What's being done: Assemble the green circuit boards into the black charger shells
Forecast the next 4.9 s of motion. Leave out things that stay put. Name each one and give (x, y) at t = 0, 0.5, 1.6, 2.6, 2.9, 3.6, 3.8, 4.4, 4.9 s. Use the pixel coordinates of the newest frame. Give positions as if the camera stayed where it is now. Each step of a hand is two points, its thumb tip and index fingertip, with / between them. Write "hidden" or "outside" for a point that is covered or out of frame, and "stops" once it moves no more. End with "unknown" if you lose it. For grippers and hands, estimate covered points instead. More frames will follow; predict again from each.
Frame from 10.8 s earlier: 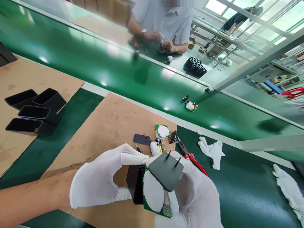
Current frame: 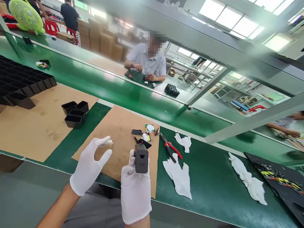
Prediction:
black charger shell: (142, 160) (123, 161) (122, 162) (123, 161) (123, 160) stops
left hand: (109, 149)/(109, 138) (124, 160)/(122, 159) (119, 160)/(120, 162) (125, 159)/(122, 155) (122, 159)/(123, 151) (120, 159)/(121, 148) (121, 158)/(122, 149) (122, 159)/(123, 152) (123, 159)/(124, 148)
right hand: (145, 158)/(138, 152) (127, 164)/(129, 152) (127, 164)/(126, 151) (122, 160)/(126, 149) (128, 157)/(125, 150) (129, 159)/(127, 155) (129, 158)/(126, 157) (128, 161)/(125, 155) (130, 160)/(128, 153)

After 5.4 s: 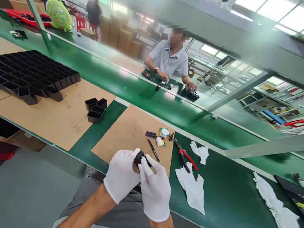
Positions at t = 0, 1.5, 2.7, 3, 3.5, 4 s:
black charger shell: (141, 160) (192, 202) (173, 101) (171, 102) stops
black charger shell: (95, 117) (95, 117) (95, 117) (95, 117) (97, 120) (152, 144)
green circuit board with wired plug cover: (160, 141) (160, 141) (160, 141) (162, 141) (158, 144) (172, 143)
left hand: (137, 161)/(139, 151) (125, 153)/(129, 148) unknown
right hand: (144, 164)/(142, 157) (168, 176)/(156, 162) (170, 114)/(171, 113) (160, 143)/(165, 140) (158, 144)/(163, 143) (180, 146)/(170, 137)

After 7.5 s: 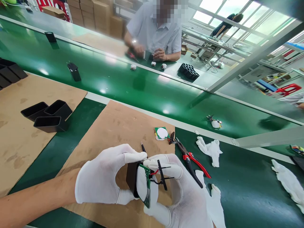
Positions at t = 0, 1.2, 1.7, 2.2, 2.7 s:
green circuit board with wired plug cover: (144, 185) (157, 191) (148, 187) (143, 184) (141, 184)
left hand: (135, 186)/(148, 158) (136, 187)/(149, 159) (137, 185)/(148, 159) (132, 186)/(148, 158) (137, 192)/(146, 166)
right hand: (143, 200)/(151, 171) (151, 209)/(162, 170) (144, 204)/(158, 171) (141, 200)/(149, 174) (136, 192)/(143, 166)

